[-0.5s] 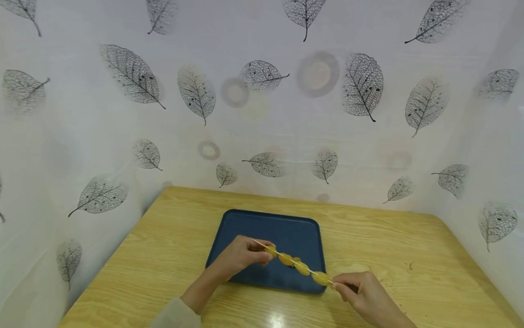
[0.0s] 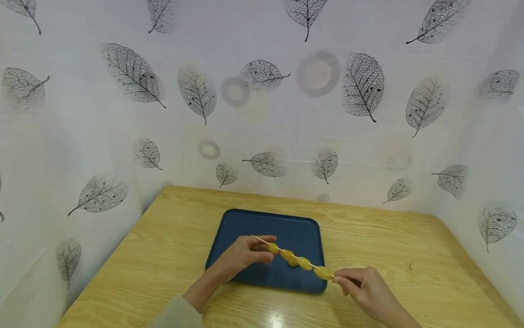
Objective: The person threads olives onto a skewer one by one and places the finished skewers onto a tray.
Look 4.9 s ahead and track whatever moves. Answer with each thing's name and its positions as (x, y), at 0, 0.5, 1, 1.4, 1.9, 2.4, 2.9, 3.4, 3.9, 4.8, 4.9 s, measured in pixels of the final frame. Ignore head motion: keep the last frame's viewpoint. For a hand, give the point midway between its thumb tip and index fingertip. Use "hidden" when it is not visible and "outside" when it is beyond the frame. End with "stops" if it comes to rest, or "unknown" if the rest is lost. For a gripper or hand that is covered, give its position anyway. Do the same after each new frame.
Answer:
wooden skewer with olives: (298, 261) (315, 253) (327, 251) (329, 249) (329, 249) (328, 251) (324, 255) (312, 260) (309, 262) stops
yellow-green olive: (273, 249) (291, 241) (305, 239) (307, 237) (307, 236) (306, 239) (300, 243) (288, 250) (286, 252) stops
yellow-green olive: (293, 263) (293, 263) (293, 263) (294, 262) (296, 261) (287, 248) (265, 235) (261, 235) (261, 238) stops
left hand: (275, 249) (281, 254) (293, 261) (296, 265) (298, 265) (290, 250) (268, 235) (263, 235) (263, 238) (267, 240) (267, 240)
right hand: (334, 280) (352, 277) (368, 281) (370, 280) (369, 281) (369, 282) (364, 283) (354, 284) (351, 284) stops

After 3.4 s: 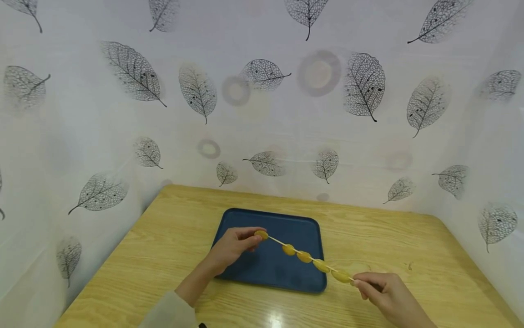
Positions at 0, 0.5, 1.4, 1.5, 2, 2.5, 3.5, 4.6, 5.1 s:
left hand: (263, 234) (263, 237) (267, 239) stops
right hand: (354, 284) (351, 284) (349, 284) (348, 284) (345, 285) stops

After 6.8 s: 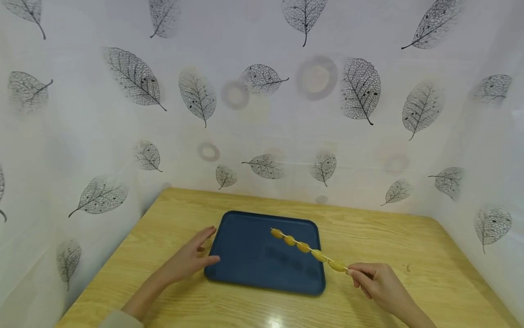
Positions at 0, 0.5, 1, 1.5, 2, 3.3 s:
wooden skewer with olives: (310, 251) (305, 250) (299, 247) (283, 240) (272, 238) (269, 240)
yellow-green olive: (290, 241) (285, 241) (278, 239) (263, 235) (253, 235) (250, 237)
yellow-green olive: (277, 233) (272, 234) (266, 233) (251, 230) (241, 232) (239, 234)
left hand: (216, 242) (219, 254) unknown
right hand: (348, 273) (342, 272) (335, 267) (317, 256) (304, 249) (301, 251)

